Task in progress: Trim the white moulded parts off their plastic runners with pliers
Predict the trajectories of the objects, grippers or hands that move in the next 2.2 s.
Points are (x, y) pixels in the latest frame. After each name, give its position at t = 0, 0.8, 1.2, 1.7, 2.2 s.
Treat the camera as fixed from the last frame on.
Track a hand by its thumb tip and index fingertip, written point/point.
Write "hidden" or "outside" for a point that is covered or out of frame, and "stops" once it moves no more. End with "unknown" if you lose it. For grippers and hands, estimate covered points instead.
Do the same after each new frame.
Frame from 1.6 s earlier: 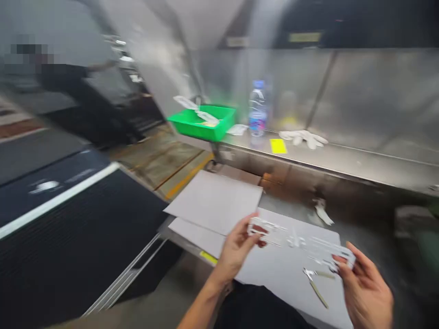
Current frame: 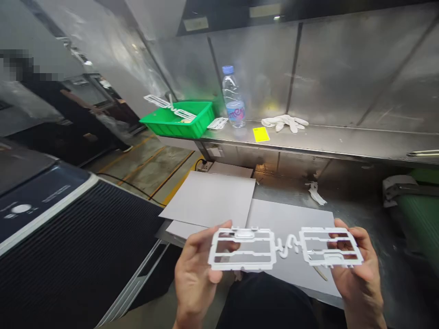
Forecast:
white moulded frame with oval tab: (242, 249) (224, 246) (233, 241) (229, 249) (222, 252)
white moulded frame with clips: (331, 247) (313, 265) (313, 258) (308, 245) (303, 252)
white S-shaped plastic runner: (288, 245) (262, 251) (267, 245) (270, 246) (265, 254)
left hand: (217, 274)/(214, 230) (199, 246)/(186, 229) (206, 253)/(201, 223) (212, 257)/(200, 252) (206, 258)/(185, 262)
right hand: (358, 266)/(347, 234) outside/(363, 263) (345, 318)/(356, 249) (334, 251)/(332, 242) (316, 258)/(316, 238)

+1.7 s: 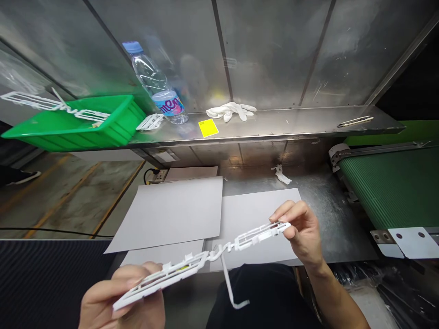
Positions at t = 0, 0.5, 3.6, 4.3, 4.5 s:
cutting pliers with beige handles: hidden hidden hidden (268, 226) (259, 226)
white moulded frame with oval tab: (161, 280) (151, 288) (218, 242) (213, 235) (213, 232)
white moulded frame with clips: (261, 235) (257, 243) (242, 213) (241, 185) (225, 193)
white S-shaped plastic runner: (220, 252) (215, 263) (231, 227) (229, 208) (219, 210)
left hand: (141, 299)/(132, 293) (130, 305)/(107, 318) (222, 253)/(219, 233) (217, 230)/(218, 223) (208, 226)/(218, 226)
right hand: (283, 234)/(283, 224) (269, 245)/(268, 226) unknown

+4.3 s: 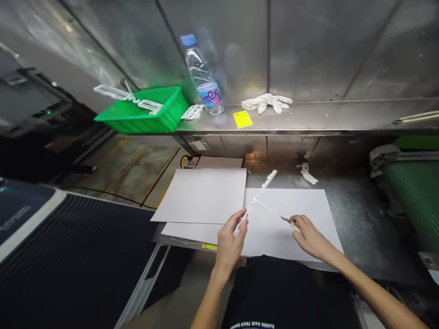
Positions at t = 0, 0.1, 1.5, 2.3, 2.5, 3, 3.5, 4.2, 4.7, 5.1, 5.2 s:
cutting pliers with beige handles: (291, 224) (284, 222) (276, 228) (280, 229) (282, 229) (283, 227) (282, 230) (279, 219) (277, 226) stops
white moulded frame with oval tab: (241, 222) (239, 219) (250, 226) (254, 228) (257, 227) (258, 225) (248, 226) hidden hidden hidden hidden
white moulded frame with clips: (270, 179) (253, 184) (279, 200) (285, 205) (286, 205) (281, 222) (278, 235) (266, 222) (254, 225) (258, 227) (260, 227)
white S-shaped plastic runner: (257, 199) (247, 199) (264, 212) (270, 216) (271, 216) (269, 229) (267, 239) (263, 203) (270, 212) (274, 215) (275, 216)
left hand: (245, 218)/(245, 212) (236, 212)/(244, 214) (252, 230)/(250, 214) (256, 234)/(255, 217) (259, 233)/(258, 217) (260, 229)/(255, 216) (250, 226)/(245, 215) (263, 217)/(263, 217) (255, 219)/(258, 214) (259, 221)/(263, 218) (260, 221)/(264, 218)
right hand: (297, 232)/(290, 225) (284, 227)/(282, 226) (269, 225)/(270, 236) (272, 226)/(272, 239) (274, 225)/(277, 239) (278, 225)/(284, 234) (288, 239)/(283, 232) (274, 223)/(272, 228) (276, 227)/(275, 237) (275, 229)/(277, 240) (275, 229)/(278, 241)

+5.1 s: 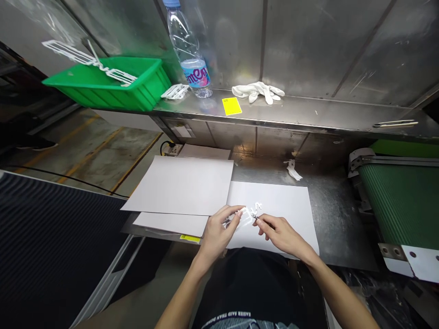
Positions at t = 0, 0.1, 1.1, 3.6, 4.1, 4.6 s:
cutting pliers with beige handles: (260, 218) (260, 219) (275, 217) (290, 219) stops
white moulded frame with clips: (240, 218) (241, 219) (237, 222) hidden hidden (251, 216)
white moulded frame with oval tab: hidden hidden hidden outside outside (307, 230)
white moulded frame with clips: hidden hidden hidden outside outside (355, 237)
white S-shaped plastic runner: hidden hidden hidden outside outside (326, 232)
left hand: (241, 213)/(245, 210) (242, 212)/(246, 210) (242, 227)/(244, 216) unknown
right hand: (257, 221)/(258, 232) (257, 221)/(259, 233) (273, 219)/(274, 224) outside unknown

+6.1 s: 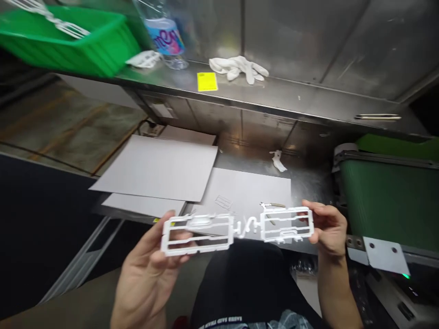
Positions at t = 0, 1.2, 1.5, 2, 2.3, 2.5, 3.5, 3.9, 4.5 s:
cutting pliers with beige handles: (270, 207) hidden hidden (267, 210) (253, 218) (248, 221) (257, 217) (262, 217) (260, 215)
white moulded frame with oval tab: (198, 234) (226, 216) (227, 221) (214, 221) (219, 228) (221, 230) (238, 223) (248, 217) (248, 215)
white moulded frame with clips: (287, 224) (289, 211) (265, 209) (230, 174) (244, 184) (251, 187) (264, 194) (270, 199) (264, 204)
white S-shaped plastic runner: (247, 227) (257, 214) (243, 216) (221, 197) (232, 203) (236, 206) (252, 207) (259, 209) (256, 206)
left hand: (170, 247)/(171, 216) (200, 218)/(196, 220) (219, 227)/(232, 211) (211, 209)/(229, 211) (218, 209)/(232, 222) (221, 211)/(232, 229) (239, 212)/(242, 215) (247, 225)/(247, 210) (246, 222)/(246, 207)
right hand: (310, 239)/(316, 212) (300, 199)/(300, 211) (281, 194)/(276, 206) (272, 221)/(268, 209) (249, 222)/(249, 226) (247, 227)/(241, 229) (253, 217)/(259, 230) (259, 216)/(265, 227) (259, 214)/(265, 224)

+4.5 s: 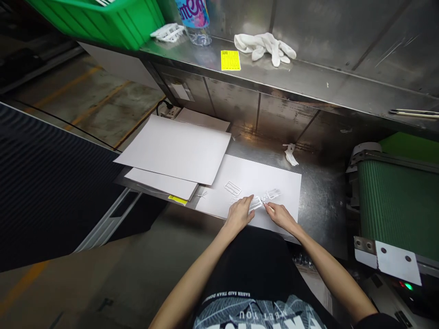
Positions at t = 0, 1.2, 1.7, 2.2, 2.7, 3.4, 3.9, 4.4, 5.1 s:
cutting pliers with beige handles: (266, 205) (275, 197) (265, 207) (263, 210) (265, 207) (267, 207) (276, 212) (307, 204) (310, 205)
white moulded frame with oval tab: (254, 204) (236, 200) hidden hidden hidden hidden hidden hidden hidden
white moulded frame with clips: (272, 195) (260, 204) (236, 200) (241, 207) (244, 204) (244, 205) (238, 199) (241, 203) (244, 206)
white S-shaped plastic runner: (263, 196) hidden (248, 187) (255, 197) (259, 195) (276, 201) stops
left hand: (252, 210)/(253, 196) (256, 207)/(255, 204) (241, 196)/(243, 195) (247, 205)/(251, 198) (251, 212)/(247, 189) (243, 211)/(243, 197) (234, 207)/(234, 192) (233, 209)/(241, 196) (235, 209)/(245, 201)
right hand: (265, 204)/(270, 215) (265, 202)/(269, 203) (259, 208)/(259, 213) (255, 212)/(256, 217) (258, 207)/(265, 216) (263, 207)/(269, 214) (274, 217)/(275, 215) (303, 206)/(308, 204) (305, 207)/(312, 206)

